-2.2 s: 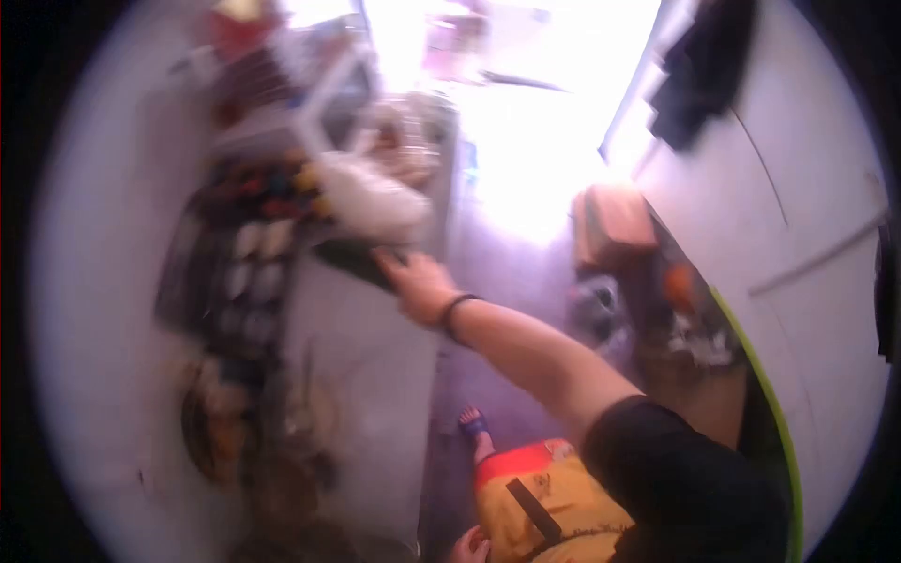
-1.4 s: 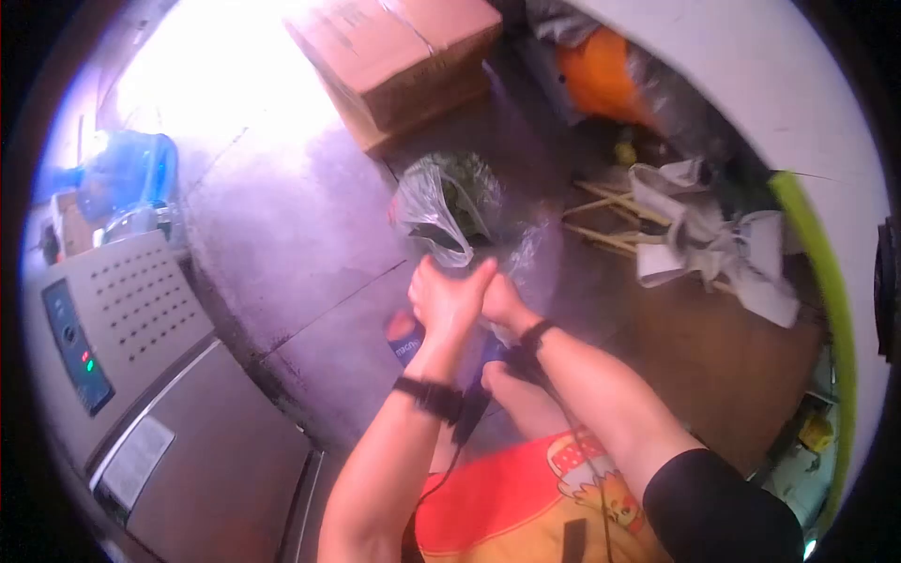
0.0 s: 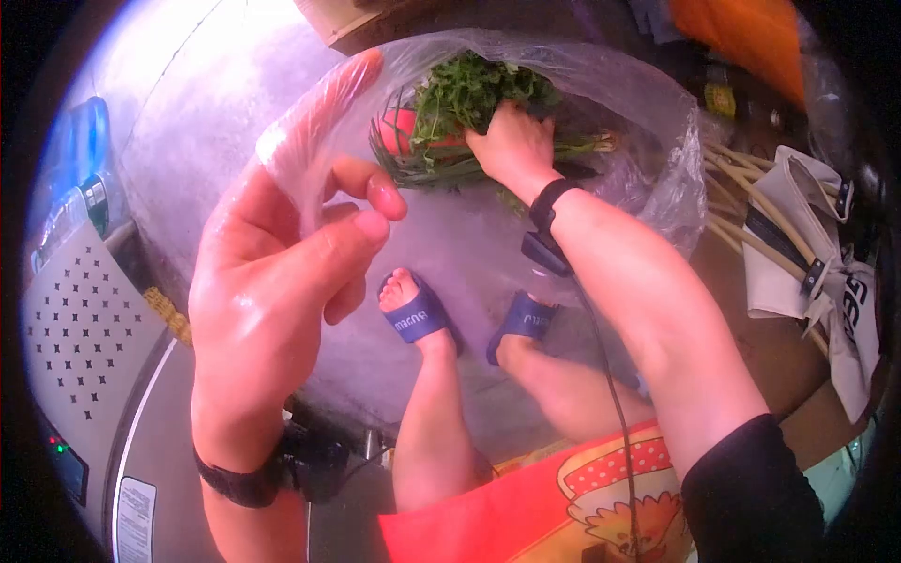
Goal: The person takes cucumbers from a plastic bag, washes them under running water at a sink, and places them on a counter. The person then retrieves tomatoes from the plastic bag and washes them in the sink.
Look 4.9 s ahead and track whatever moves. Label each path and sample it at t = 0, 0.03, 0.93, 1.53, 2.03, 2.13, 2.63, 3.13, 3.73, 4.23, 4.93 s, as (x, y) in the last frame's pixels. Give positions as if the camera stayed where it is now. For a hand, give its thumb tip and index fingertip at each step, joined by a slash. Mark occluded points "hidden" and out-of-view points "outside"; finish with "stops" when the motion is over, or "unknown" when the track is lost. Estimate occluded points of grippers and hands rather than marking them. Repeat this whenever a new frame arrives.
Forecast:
clear plastic bag: (493, 155) (495, 151) (477, 97) (538, 74) (565, 164) (565, 162) (567, 152) (590, 140) (546, 162) (519, 155) (525, 151)
red tomato: (439, 139) (439, 139) (439, 139) (446, 127) (637, 201) (650, 215) (632, 189) (633, 165) (541, 176) (504, 136) (527, 161)
red tomato: (398, 131) (398, 131) (398, 131) (398, 131) (405, 137) (403, 139) (421, 144) (480, 134) (450, 137) (418, 93) (416, 109)
long green cucumber: hidden hidden hidden hidden hidden hidden hidden hidden hidden (564, 188) (538, 192)
bunch of leafy cilantro: (476, 93) (477, 91) (564, 147) stops
left hand: (376, 224)/(348, 92) (377, 220)/(350, 89) (385, 230)/(368, 80) (357, 220)/(309, 125) (458, 163)/(454, 156) (435, 136)/(431, 129) (460, 131)/(450, 113) (443, 104)/(515, 115) (417, 113)/(489, 125) (385, 72)/(455, 78) (393, 90)/(457, 92)
right hand: (471, 133)/(502, 127) (476, 133)/(504, 125) (532, 165)/(520, 155) (436, 154)/(445, 111) (581, 227)/(612, 188) (602, 235)/(629, 199) (584, 221)/(607, 194) (519, 209)/(575, 162) (600, 208)/(597, 197) (583, 201)/(585, 192) (579, 211)/(589, 196)

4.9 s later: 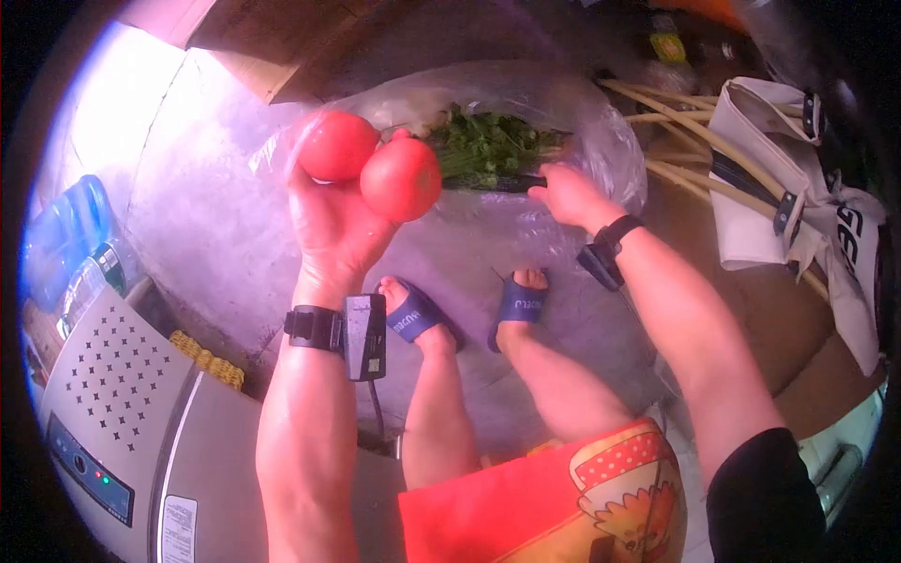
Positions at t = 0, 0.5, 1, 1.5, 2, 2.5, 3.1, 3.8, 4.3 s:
clear plastic bag: (479, 148) (479, 148) (479, 148) (479, 148) (479, 148) (454, 151) (468, 170) hidden hidden
red tomato: (400, 179) (373, 275) (225, 538) (226, 547) (275, 523) (348, 472) (386, 449) hidden hidden
red tomato: (338, 146) (331, 200) (260, 394) (272, 389) (292, 378) (326, 353) (333, 340) outside outside
long green cucumber: (493, 183) (484, 209) (536, 311) (541, 302) (467, 224) (461, 185) (486, 199) hidden hidden
left hand: (306, 143)/(365, 124) (281, 199)/(357, 178) (190, 422)/(232, 400) (202, 419)/(241, 398) (223, 401)/(269, 378) (255, 366)/(319, 340) (266, 353)/(329, 327) unknown
right hand: (535, 192)/(545, 176) (542, 240)/(558, 226) (649, 404)/(665, 381) (633, 387)/(650, 370) (543, 256)/(551, 232) (532, 154)/(512, 151) (557, 239)/(557, 230) unknown

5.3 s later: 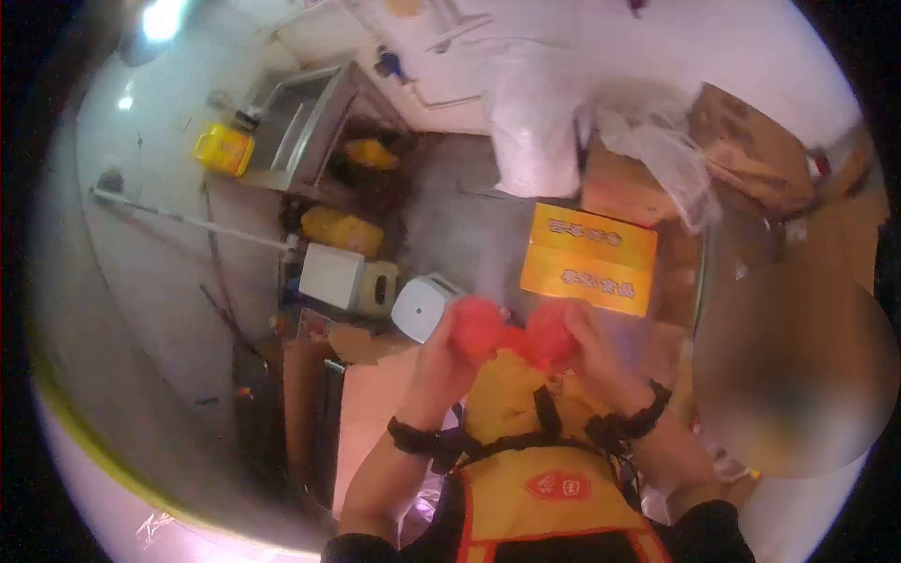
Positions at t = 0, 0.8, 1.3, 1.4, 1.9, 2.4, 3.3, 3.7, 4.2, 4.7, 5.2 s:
red tomato: (553, 329) (301, 107) (258, 116) (255, 121) (255, 134) (261, 129) (264, 125) stops
red tomato: (477, 327) (296, 137) (271, 122) (268, 123) (262, 131) (269, 125) stops
left hand: (451, 304)/(479, 299) (283, 136)/(294, 130) (254, 124)/(269, 121) (252, 126)/(264, 124) (252, 132)/(256, 141) (258, 126)/(261, 136) (259, 125)/(266, 130) stops
right hand: (568, 309)/(546, 309) (304, 88)/(307, 98) (257, 104)/(252, 106) (255, 110)/(252, 111) (257, 125)/(258, 124) (263, 118)/(264, 118) (264, 113)/(264, 113) stops

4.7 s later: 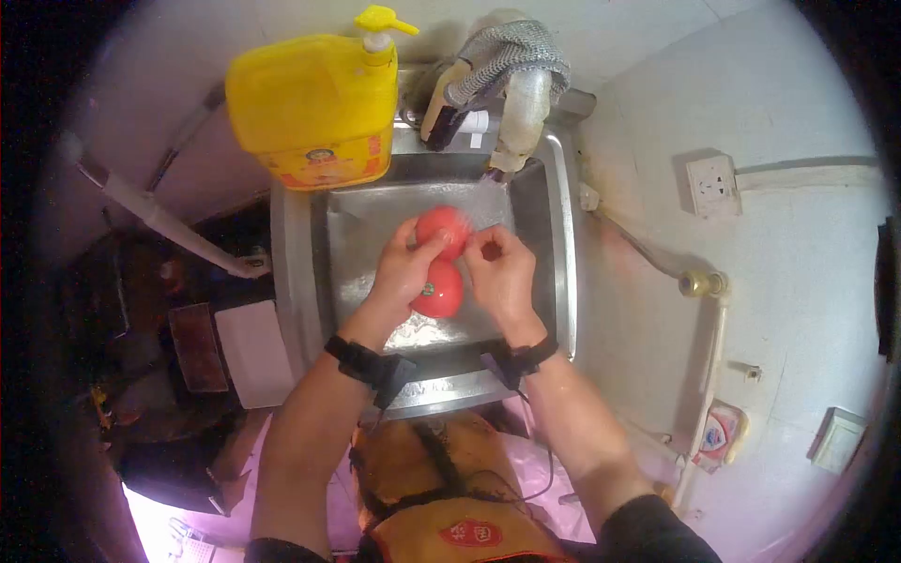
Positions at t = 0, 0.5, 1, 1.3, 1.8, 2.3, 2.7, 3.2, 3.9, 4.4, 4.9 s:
red tomato: (442, 231) (434, 229) (433, 228) (434, 226) (437, 227) (438, 230) (444, 237) (444, 231) (433, 231) (431, 215) (425, 278)
red tomato: (436, 289) (429, 284) (427, 286) (427, 285) (432, 285) (435, 286) (432, 285) (434, 278) (432, 279) (452, 267) (462, 239)
left hand: (446, 233)/(430, 219) (434, 229)/(425, 220) (430, 231)/(417, 216) (430, 228)/(416, 213) (432, 230)/(425, 215) (429, 231)/(428, 221) (430, 229)/(439, 225) (436, 227)/(436, 223) (429, 225)/(427, 218) (418, 212)/(423, 207) (424, 227)/(437, 226)
right hand: (470, 243)/(475, 244) (469, 243)/(470, 241) (468, 241)/(467, 244) (465, 239)/(463, 240) (470, 238)/(475, 238) (468, 248)/(471, 241) (501, 271)/(509, 257) (584, 358)/(581, 353) (586, 354)/(586, 346) (446, 279)/(462, 245) (479, 228)/(468, 220)

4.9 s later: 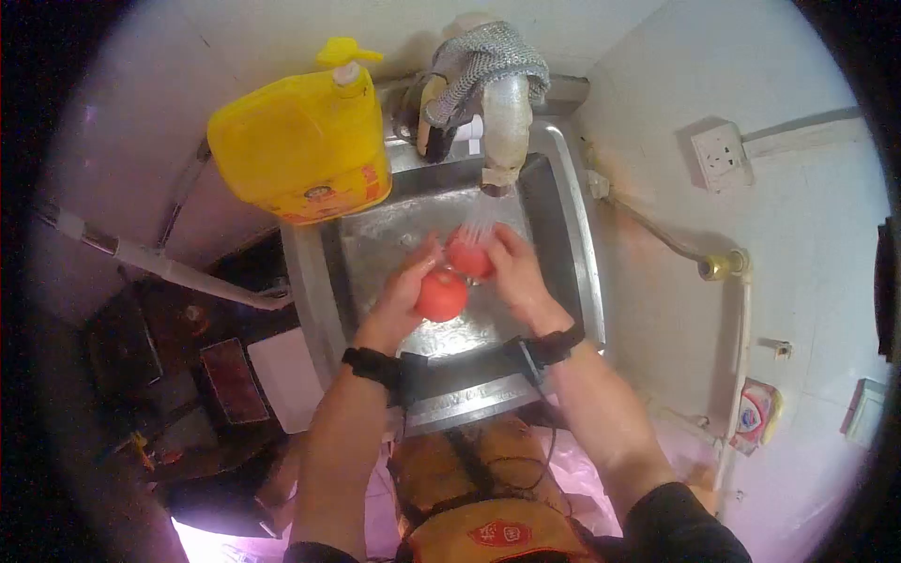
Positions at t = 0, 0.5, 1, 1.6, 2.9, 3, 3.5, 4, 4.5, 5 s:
red tomato: (472, 251) (451, 258) (445, 255) (442, 253) (449, 253) (452, 254) (463, 255) (464, 255) (448, 244) (450, 251)
left hand: (432, 244)/(446, 240) (448, 255)/(457, 249) (451, 256)/(449, 251) (453, 259)/(435, 246) (440, 252)/(445, 247) (442, 255)/(447, 249) (456, 253)/(461, 246) stops
right hand: (487, 237)/(476, 229) (472, 260)/(480, 257) (476, 256)/(485, 253) (471, 259)/(474, 255) (520, 278)/(518, 277) (563, 305)/(562, 304) (611, 350)/(610, 350) (525, 283)/(524, 274) (471, 259)/(478, 256) (476, 263)/(479, 264)

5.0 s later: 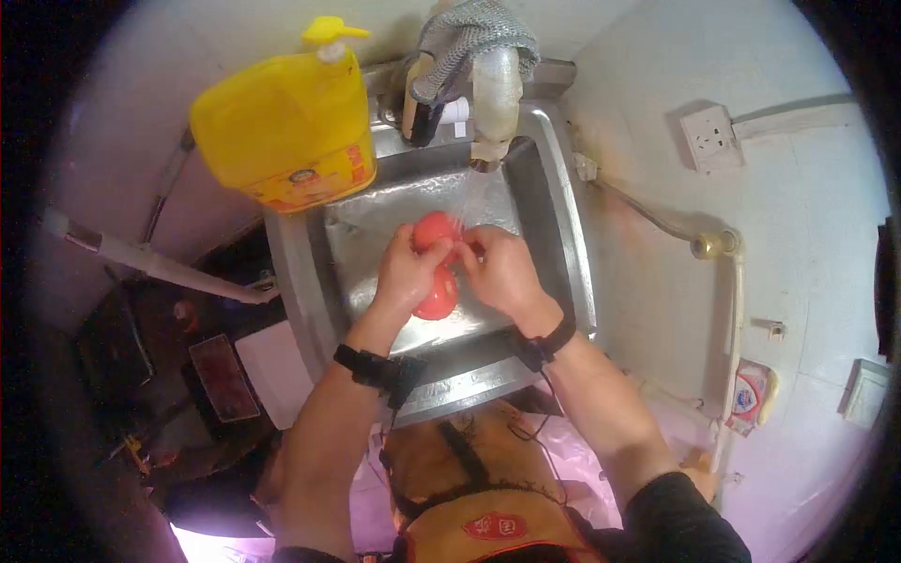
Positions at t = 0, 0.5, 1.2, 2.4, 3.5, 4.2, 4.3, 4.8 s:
left hand: (446, 240)/(431, 232) (449, 239)/(431, 226) (443, 240)/(425, 228) (430, 237)/(429, 233) (444, 239)/(431, 229) (436, 238)/(424, 226) (437, 237)/(425, 225) (428, 228)/(425, 222)
right hand: (465, 246)/(468, 247) (465, 242)/(470, 240) (464, 240)/(470, 239) (463, 247)/(467, 236) (467, 241)/(471, 241) (458, 237)/(466, 237) (458, 238)/(467, 237) (462, 237)/(463, 226)

